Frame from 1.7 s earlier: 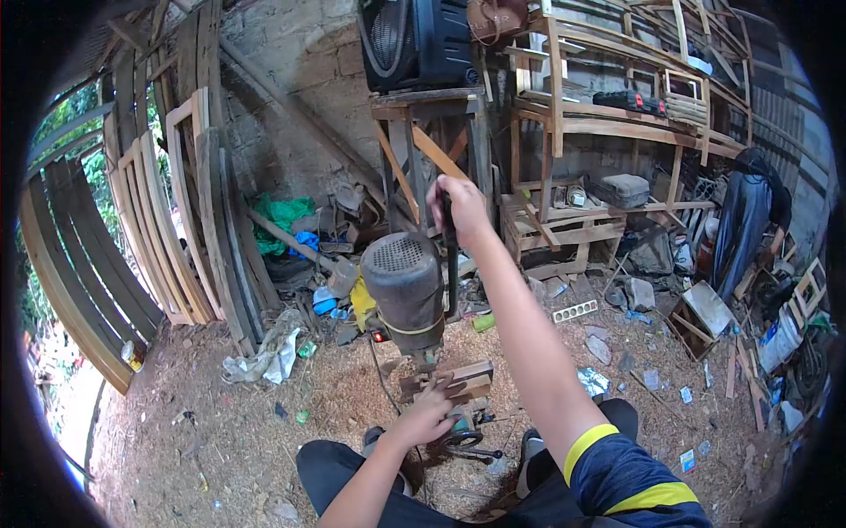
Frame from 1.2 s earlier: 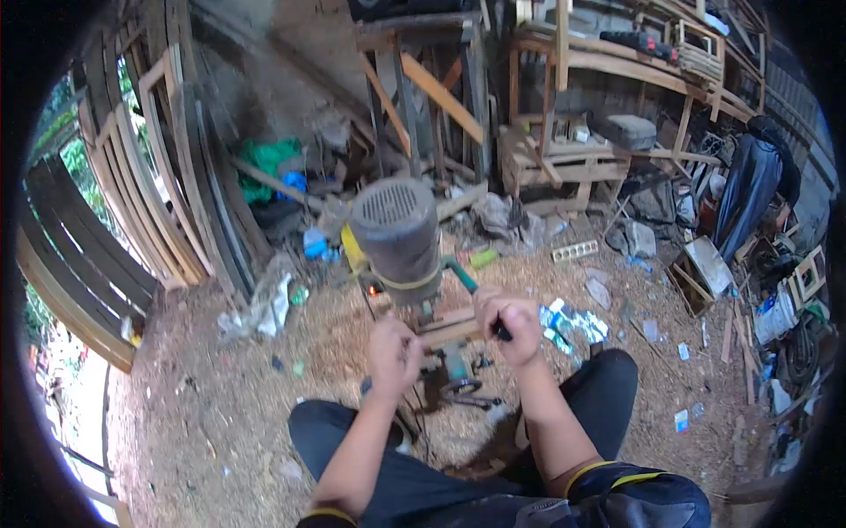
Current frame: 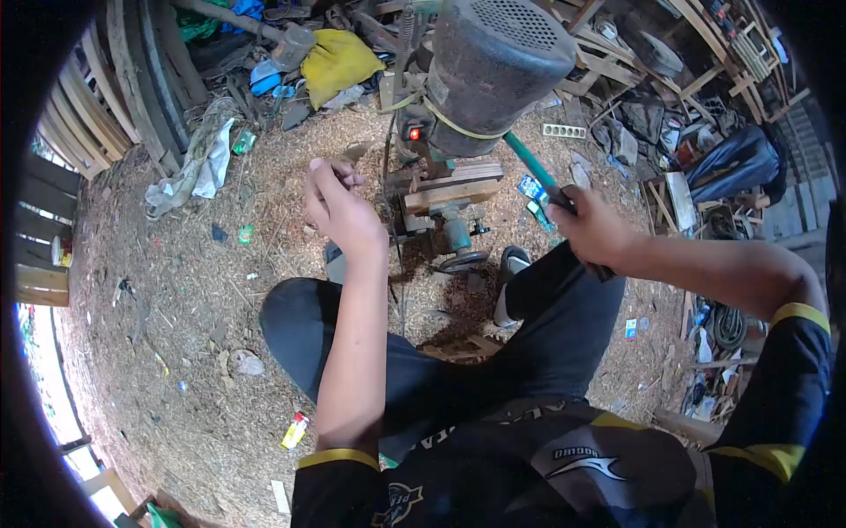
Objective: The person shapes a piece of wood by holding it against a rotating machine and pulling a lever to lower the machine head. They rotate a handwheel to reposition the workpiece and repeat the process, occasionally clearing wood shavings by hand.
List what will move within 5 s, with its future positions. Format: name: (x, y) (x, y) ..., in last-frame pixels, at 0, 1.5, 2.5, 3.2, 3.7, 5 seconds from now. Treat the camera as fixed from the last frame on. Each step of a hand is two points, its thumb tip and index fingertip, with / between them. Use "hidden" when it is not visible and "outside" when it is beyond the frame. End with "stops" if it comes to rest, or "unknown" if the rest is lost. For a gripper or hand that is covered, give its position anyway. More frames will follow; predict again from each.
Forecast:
green lever with black grip: (549, 185) (497, 186) (546, 26) stops
grey machine motor head: (486, 73) (426, 72) (515, 58) stops
left hand: (312, 162)/(344, 176) (416, 151)/(428, 183) (468, 255)/(458, 238) (460, 285)/(444, 251) (459, 286)/(442, 254) (458, 283)/(448, 261)
right hand: (548, 208)/(559, 214) (507, 241)/(507, 225) (559, 109)/(540, 88) (472, 280)/(477, 268) (471, 281)/(472, 273) (477, 284)/(477, 264)

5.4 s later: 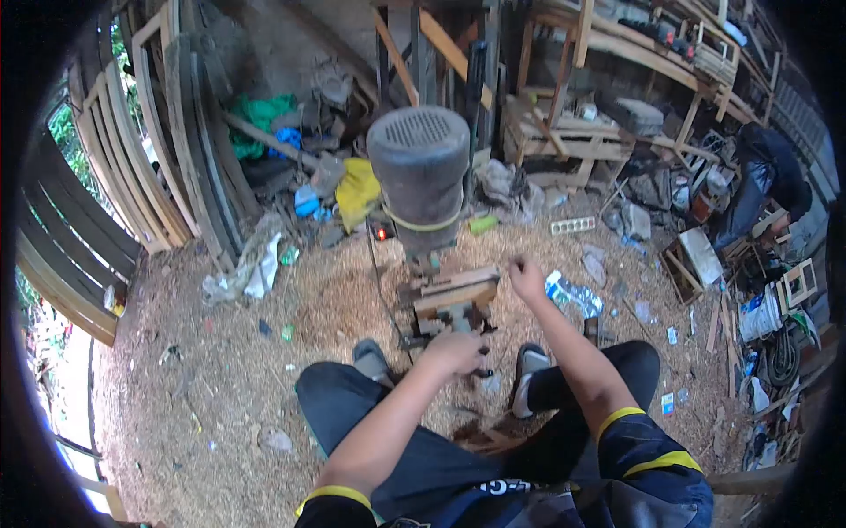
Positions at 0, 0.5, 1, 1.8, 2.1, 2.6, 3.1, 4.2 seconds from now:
green lever with black grip: (475, 106) (456, 112) (469, 147) (504, 254) (512, 249) (504, 272) (501, 284) (481, 300)
grey machine motor head: (420, 174) (420, 174) (420, 174) (423, 194) (420, 192) (434, 196) (442, 197) (433, 220)
left hand: (483, 357)/(482, 341) (488, 351)/(494, 335) (456, 310)/(454, 272) (393, 287)/(390, 286) (357, 282)/(356, 281) (345, 263)/(354, 265) (333, 252)/(344, 256) (369, 287)/(383, 292)
right hand: (510, 265)/(512, 259) (472, 19)/(445, 36) (490, 60)/(482, 88) (525, 281)/(504, 275) (492, 274)/(508, 278) (490, 287)/(513, 304) (491, 308)/(514, 323) (482, 341)/(487, 343)

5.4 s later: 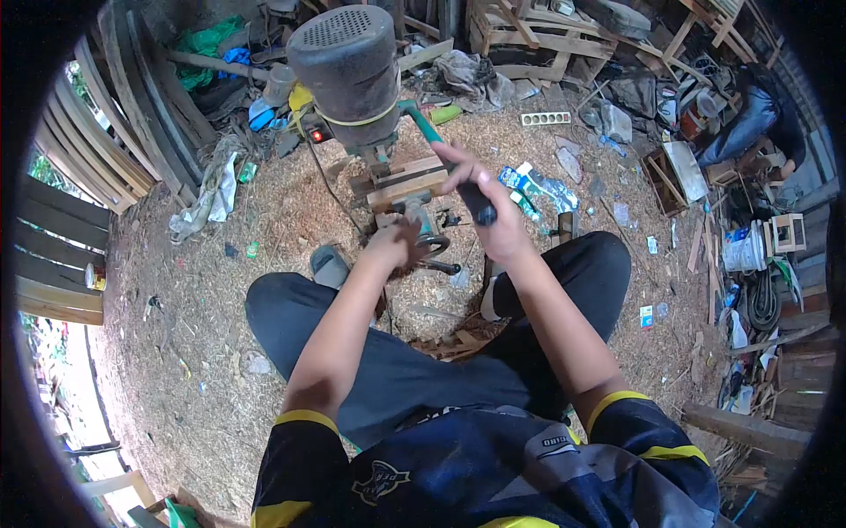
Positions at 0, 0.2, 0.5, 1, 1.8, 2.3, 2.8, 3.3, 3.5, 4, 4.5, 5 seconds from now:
green lever with black grip: (447, 158) (446, 85) outside (391, 42) (391, 42) (391, 42) (391, 42) (391, 42) (391, 42) (391, 42) (391, 42) outside
grey machine motor head: (349, 77) (346, 65) (345, 59) (335, 78) stops
left hand: (425, 251)/(417, 222) (428, 278)/(421, 228) (423, 273)/(421, 230) (419, 273)/(412, 227) (419, 267)/(407, 231) (422, 266)/(410, 224) (423, 267)/(411, 223) (418, 265)/(412, 224) (409, 261)/(414, 225) (417, 226)/(425, 198) (425, 203)/(434, 189) (401, 218)/(411, 207)
right hand: (477, 175)/(442, 177) (475, 86)/(431, 73) outside (461, 173)/(459, 174) (426, 278)/(453, 239) (425, 282)/(447, 237) (425, 285)/(442, 245) (425, 285)/(441, 247) (428, 284)/(441, 246) (461, 242)/(467, 227) (422, 34)/(420, 35) outside

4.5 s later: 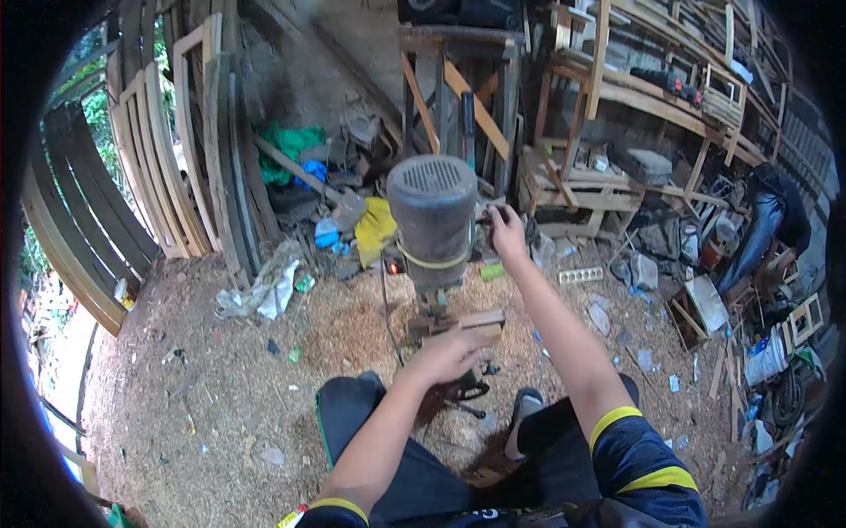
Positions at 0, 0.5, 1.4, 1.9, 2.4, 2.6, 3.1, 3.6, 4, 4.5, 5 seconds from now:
green lever with black grip: (469, 158) (477, 175) (503, 231) (507, 303) (504, 284) (508, 288) (497, 308) (492, 342) (493, 342) (481, 335) (479, 332)
grey machine motor head: (432, 219) (432, 219) (432, 230) (433, 236) (440, 232) (448, 233) (457, 234) (477, 238) (469, 237) (445, 252) (432, 258)
left hand: (479, 355)/(487, 345) (456, 365)/(465, 356) (434, 327)/(434, 317) (400, 315)/(408, 310) (369, 313)/(383, 313) (358, 314)/(373, 315) (360, 303)/(374, 306) (429, 403)/(431, 404) (445, 414)/(451, 383) (436, 413)/(454, 381) (439, 416)/(453, 383)
right hand: (490, 209)/(487, 209) (483, 87)/(470, 95) (516, 201)/(510, 226) (506, 279)/(483, 295) (493, 301)/(508, 309) (498, 297)/(512, 304) (486, 319)/(502, 329) (483, 366)/(493, 369) (485, 369)/(488, 386) (476, 371)/(484, 382) (478, 370)/(485, 380)

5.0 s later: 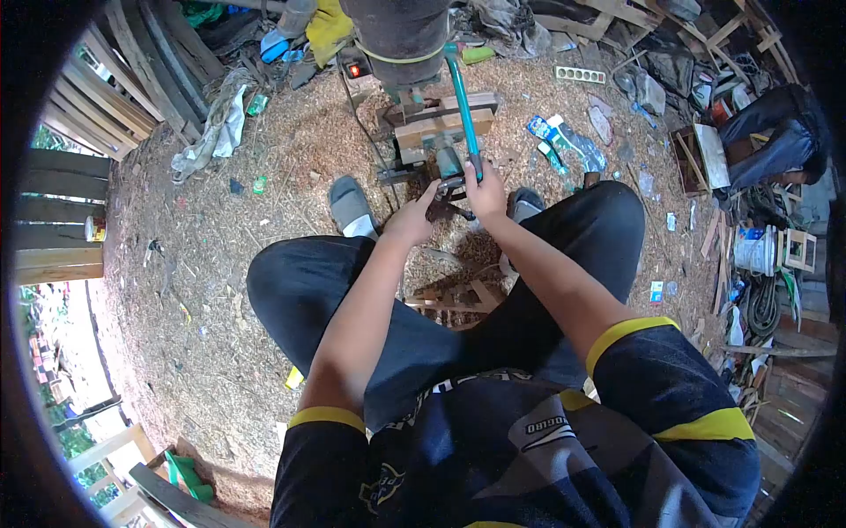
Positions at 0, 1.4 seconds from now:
green lever with black grip: (465, 116) outside
grey machine motor head: (399, 33) outside
left hand: (423, 224)/(437, 180) (440, 233)/(439, 187)
right hand: (467, 163)/(477, 176) (514, 4)/outside

